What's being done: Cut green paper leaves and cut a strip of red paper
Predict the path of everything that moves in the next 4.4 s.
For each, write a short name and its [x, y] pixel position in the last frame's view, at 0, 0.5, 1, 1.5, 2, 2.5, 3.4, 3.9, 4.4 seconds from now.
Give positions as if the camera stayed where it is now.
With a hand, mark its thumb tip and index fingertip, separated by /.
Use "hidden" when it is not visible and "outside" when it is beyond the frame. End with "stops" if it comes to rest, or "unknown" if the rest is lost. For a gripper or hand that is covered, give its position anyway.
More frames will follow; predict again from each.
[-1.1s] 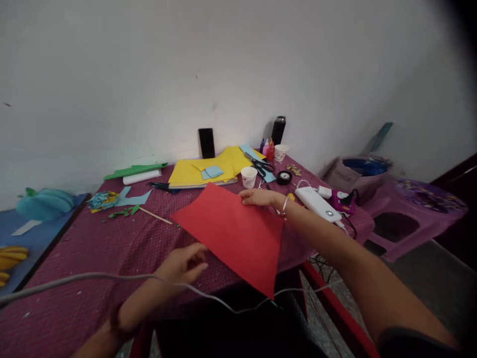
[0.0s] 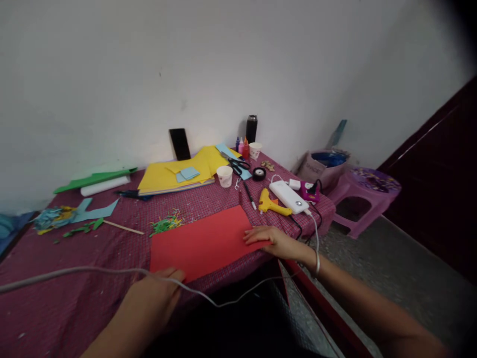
right hand: [253, 247]/[243, 246] [251, 239]/[245, 239] [246, 232]/[242, 233] [243, 223]/[242, 209] [243, 223]/[241, 215] [245, 221]/[243, 223] [249, 229]/[242, 229] [249, 227]/[243, 227] [250, 229]/[244, 231]

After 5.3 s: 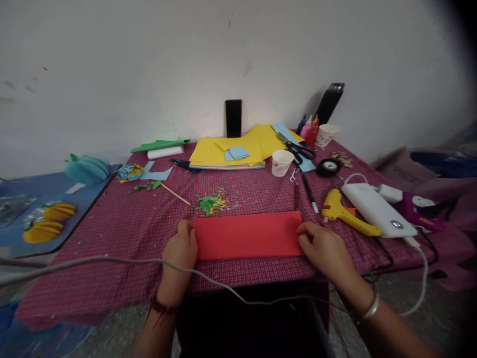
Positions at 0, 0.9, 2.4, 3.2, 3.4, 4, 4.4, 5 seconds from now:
left hand: [191, 230]/[191, 229] [199, 228]/[201, 224] [243, 246]/[253, 232] [245, 249]/[253, 229] [248, 249]/[253, 226] [260, 259]/[263, 225] [269, 258]/[262, 224] [251, 234]/[253, 226]
right hand: [305, 235]/[298, 235] [305, 235]/[298, 234] [306, 250]/[293, 247] [309, 245]/[300, 240] [307, 244]/[297, 241] [307, 240]/[297, 237] [261, 246]/[259, 221] [271, 237]/[260, 214]

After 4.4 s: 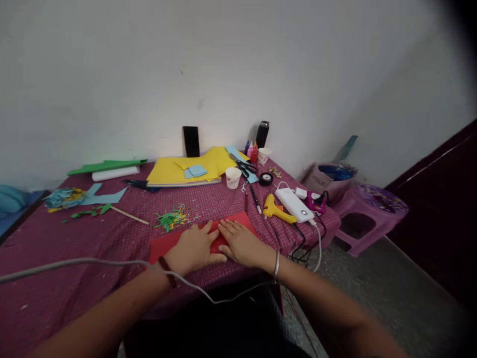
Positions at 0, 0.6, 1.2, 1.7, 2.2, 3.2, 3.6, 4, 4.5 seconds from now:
red paper sheet: [205, 237] [210, 240] [205, 240] [212, 237] [207, 237] [201, 263] [200, 262] [203, 259] [206, 259]
left hand: [226, 257]/[220, 230] [210, 239]/[213, 233] [193, 258]/[179, 238] [166, 265]/[159, 245] [166, 266]/[159, 246] [169, 297]/[182, 279] [151, 298]/[153, 306] [151, 285]/[143, 267] [147, 284]/[146, 266]
right hand: [219, 248]/[217, 228] [228, 239]/[218, 221] [230, 239]/[221, 219] [172, 265]/[177, 237] [241, 235]/[245, 216] [232, 268]/[219, 262] [250, 243]/[248, 245] [244, 237]/[244, 224] [245, 239]/[245, 223]

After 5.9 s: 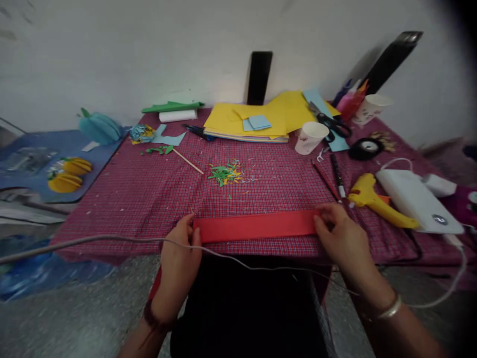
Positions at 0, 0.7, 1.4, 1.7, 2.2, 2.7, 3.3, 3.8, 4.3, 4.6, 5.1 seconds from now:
red paper sheet: [256, 226] [254, 226] [254, 224] [254, 225] [249, 225] [249, 224] [249, 224] [254, 225] [251, 225] [247, 223] [245, 222]
left hand: [195, 229]/[191, 216] [194, 226]/[193, 215] [193, 220]/[190, 217] [193, 220]/[191, 217] [196, 221]/[192, 219] [196, 221]/[192, 219] [195, 220]/[191, 220] [201, 221]/[212, 204] [220, 235]/[244, 230] [252, 249]/[263, 226] [258, 269]/[272, 228]
right hand: [314, 218]/[315, 211] [315, 219]/[315, 211] [317, 218]/[312, 208] [316, 218]/[312, 208] [317, 218]/[312, 206] [318, 216]/[311, 203] [318, 214]/[309, 201] [316, 213]/[310, 210] [309, 215]/[304, 218] [290, 235]/[294, 213] [278, 262]/[275, 220]

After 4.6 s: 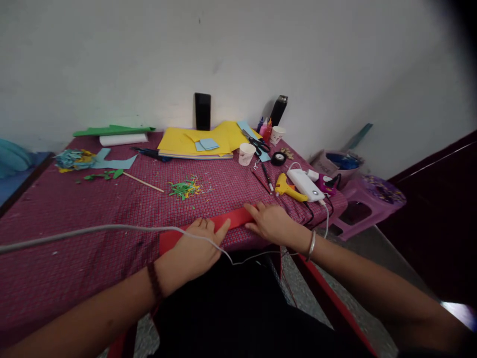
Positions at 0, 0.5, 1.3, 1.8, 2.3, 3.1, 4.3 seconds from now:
red paper sheet: [213, 225] [212, 225] [218, 225] [214, 227] [217, 224] [225, 222] [206, 152]
left hand: [221, 244]/[226, 223] [229, 262]/[234, 223] [232, 262]/[231, 225] [189, 272]/[169, 246] [181, 273]/[170, 247] [180, 235]/[185, 236] [198, 188]/[190, 193]
right hand: [246, 223]/[246, 207] [243, 249]/[234, 216] [234, 243]/[228, 215] [235, 242]/[229, 214] [171, 285]/[172, 237] [259, 226]/[262, 204] [262, 151]/[223, 158]

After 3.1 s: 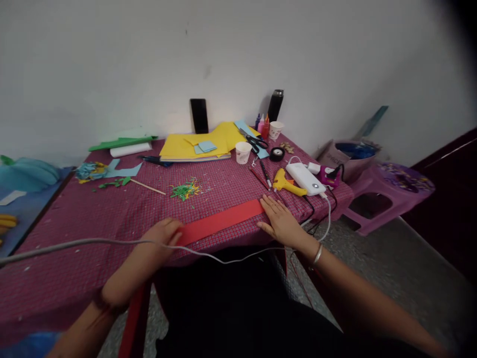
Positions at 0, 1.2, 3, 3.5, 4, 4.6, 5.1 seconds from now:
red paper sheet: [222, 221] [195, 156] hidden hidden [37, 181] [65, 185] [73, 181]
blue and black utility knife: [155, 160] [155, 160] [155, 160] [155, 160] [155, 160] [148, 162] [139, 140]
left hand: [179, 235]/[184, 236] [189, 190]/[183, 195] unknown
right hand: [256, 224]/[259, 201] [246, 150]/[210, 160] [214, 177]/[209, 177] [214, 178]/[210, 178] [213, 179]/[208, 181] [146, 160]/[147, 160] [135, 138]/[129, 136]

